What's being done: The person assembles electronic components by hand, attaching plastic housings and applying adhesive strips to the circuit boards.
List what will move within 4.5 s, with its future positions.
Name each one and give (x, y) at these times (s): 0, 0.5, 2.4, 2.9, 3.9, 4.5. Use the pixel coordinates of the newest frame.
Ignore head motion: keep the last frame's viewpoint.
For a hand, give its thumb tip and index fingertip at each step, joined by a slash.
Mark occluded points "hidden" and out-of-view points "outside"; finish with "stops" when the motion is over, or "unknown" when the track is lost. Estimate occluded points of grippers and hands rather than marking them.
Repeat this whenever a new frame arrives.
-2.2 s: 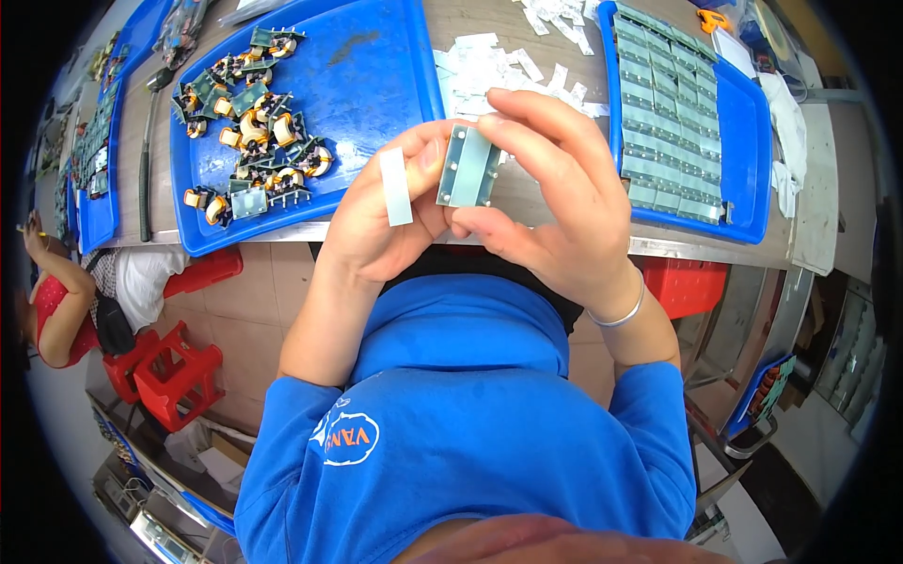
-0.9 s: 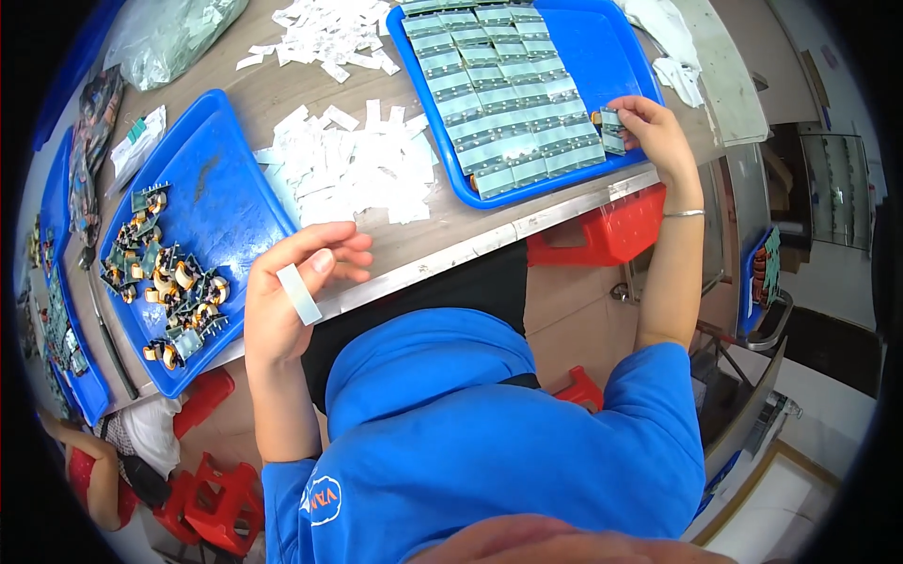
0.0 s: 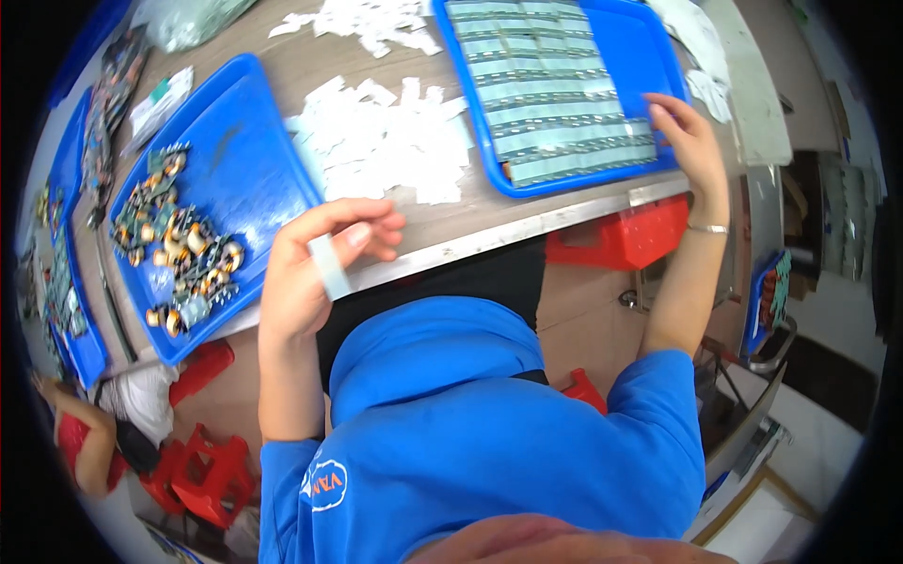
pale green adhesive strip: (329, 266) (370, 272) (344, 245) (343, 230) (588, 85) (626, 109)
coil component with green board: (226, 255) (226, 255) (336, 247) (331, 235) (584, 83) (627, 111)
left hand: (365, 228)/(388, 205) (393, 245)/(408, 225) (301, 230)/(348, 180) (304, 222)/(343, 186) (348, 223)/(380, 187) (311, 227)/(352, 209)
right hand: (654, 110)/(646, 99) (393, 298)/(351, 243) (361, 273)/(318, 209) (361, 274)/(326, 194) (610, 84)/(600, 72) (637, 103)/(632, 98)

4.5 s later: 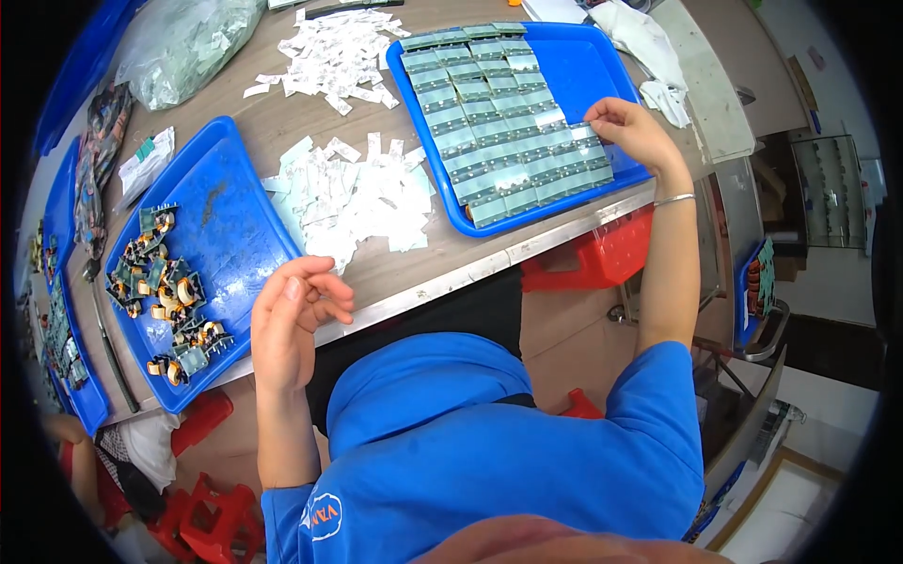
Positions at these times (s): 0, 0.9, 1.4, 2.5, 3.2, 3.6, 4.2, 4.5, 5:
coil component with green board: (586, 135) (552, 147) stops
pale green adhesive strip: hidden (389, 167) (324, 275) (318, 267) (327, 261) stops
left hand: (293, 280)/(329, 261) (321, 297)/(331, 278) (327, 296)/(318, 260) (319, 280)/(311, 259) (325, 272)/(313, 247) stops
right hand: (595, 126)/(590, 121) (406, 175)/(403, 169) (331, 270)/(329, 271) (317, 267)/(321, 269) (341, 258)/(333, 257) stops

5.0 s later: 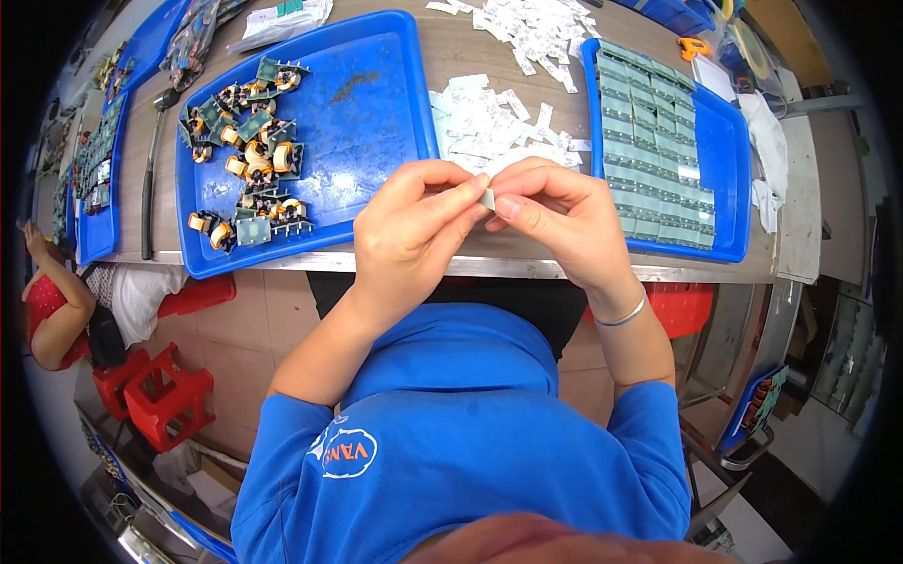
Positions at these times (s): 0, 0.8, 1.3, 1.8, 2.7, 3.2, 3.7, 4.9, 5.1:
pale green adhesive strip: (487, 199) (484, 198) (476, 190) (394, 167) (437, 231) (450, 218) (440, 222) (435, 238) (459, 236)
coil component with green board: hidden hidden (259, 158) (259, 158) (259, 158) (259, 158) (259, 158) (296, 148) (312, 147)
coil component with green board: (253, 230) (253, 230) (253, 230) (253, 230) (253, 230) (253, 230) (257, 230) (368, 191) (368, 191)
coil component with green board: (291, 216) (291, 216) (291, 216) (291, 216) (291, 216) (291, 216) (294, 217) (380, 158) (380, 158)
coil component with green board: (286, 157) (286, 157) (286, 157) (286, 157) (286, 157) (286, 157) (286, 157) (313, 124) (303, 124)
left hand: (476, 207)/(485, 178) (474, 207)/(482, 178) (466, 195)/(470, 167) (396, 181)/(386, 167) (415, 238)/(429, 224) (218, 218)/(183, 200) (282, 241)/(247, 194) (306, 148)/(289, 133) (318, 167)/(293, 147)
right hand: (506, 201)/(492, 193) (503, 202)/(493, 200) (493, 198)/(492, 188) (591, 32)/(584, 13) (451, 241)/(424, 201) (455, 240)/(444, 187) (446, 246)/(434, 192) (443, 266)/(429, 210) (453, 267)/(449, 200)

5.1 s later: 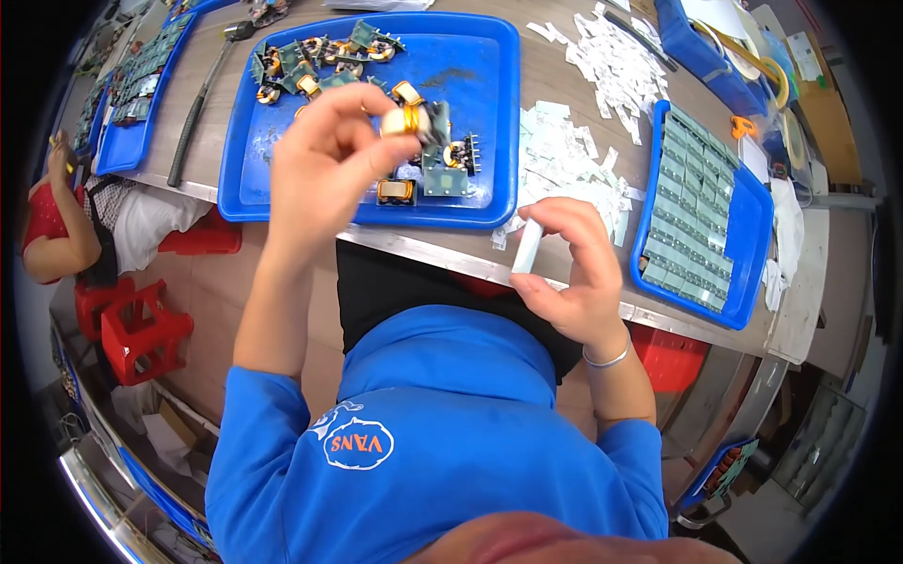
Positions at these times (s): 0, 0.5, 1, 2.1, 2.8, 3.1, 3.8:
pale green adhesive strip: (528, 247) (579, 269) (562, 250) (552, 243) (539, 240) (539, 230) (543, 188)
coil component with green board: (409, 123) (530, 215) (545, 240) (551, 241) (540, 240) (540, 230) (531, 186)
left hand: (409, 143)/(389, 116) (502, 196)/(518, 172) (512, 211)/(555, 183) unknown
right hand: (511, 275)/(531, 212) (545, 298)/(591, 224) (537, 276)/(577, 209) (527, 270)/(570, 200) (528, 263)/(559, 199) (523, 281)/(582, 194) (567, 261)/(595, 200)

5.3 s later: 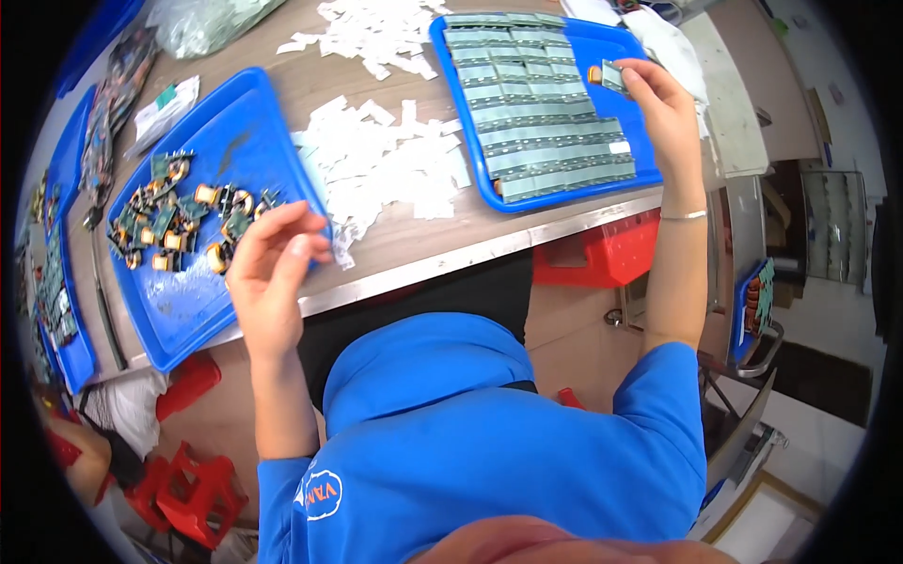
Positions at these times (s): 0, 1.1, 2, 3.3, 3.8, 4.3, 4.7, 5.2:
pale green adhesive strip: (615, 76) hidden hidden hidden hidden (605, 109) hidden hidden
coil component with green board: (610, 76) (595, 101) (595, 101) (595, 101) (602, 104) (609, 111) hidden hidden
left hand: (302, 241)/(299, 205) (311, 236)/(318, 225) (337, 236)/(340, 221) (197, 240)/(191, 223) (200, 239)/(193, 223) (202, 238)/(197, 221) (217, 237)/(208, 225) (226, 233)/(215, 225)
right hand: (630, 70)/(620, 62) (622, 77)/(619, 66) (751, 526)/(743, 526) (650, 75)/(650, 63) (599, 80)/(599, 90) (613, 100)/(606, 92) (618, 104)/(610, 94) (612, 87)/(609, 79)

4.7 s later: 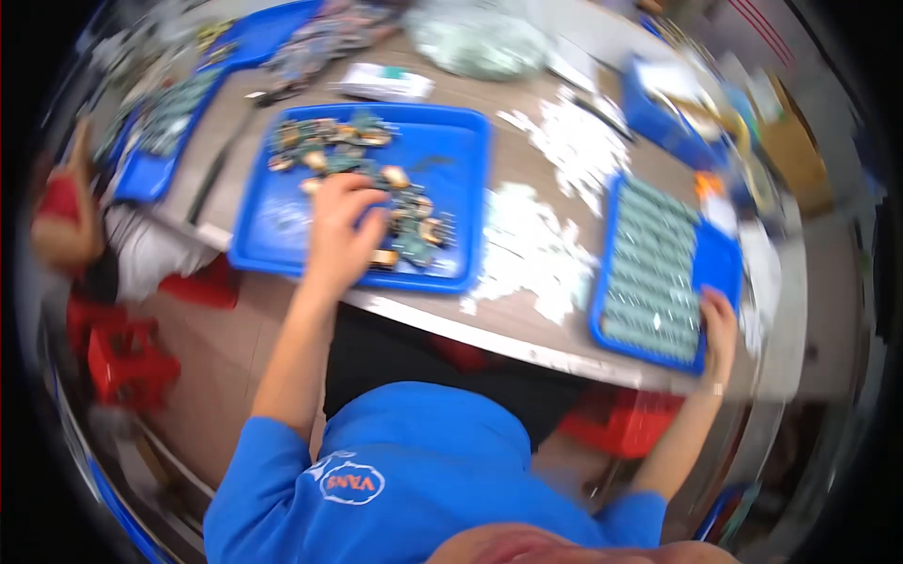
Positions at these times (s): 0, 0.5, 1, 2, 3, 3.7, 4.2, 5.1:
pale green adhesive strip: hidden hidden hidden hidden (485, 304) (435, 276) (479, 303) (432, 326)
left hand: (376, 214)/(377, 199) (388, 218)/(385, 204) (402, 225)/(395, 213) unknown
right hand: (703, 299)/(701, 288) (705, 283)/(706, 276) (705, 297)/(708, 286) (568, 246)/(570, 210) (484, 318)/(495, 308) (583, 180)/(595, 153) (498, 327)/(490, 278) (561, 277)/(566, 269)

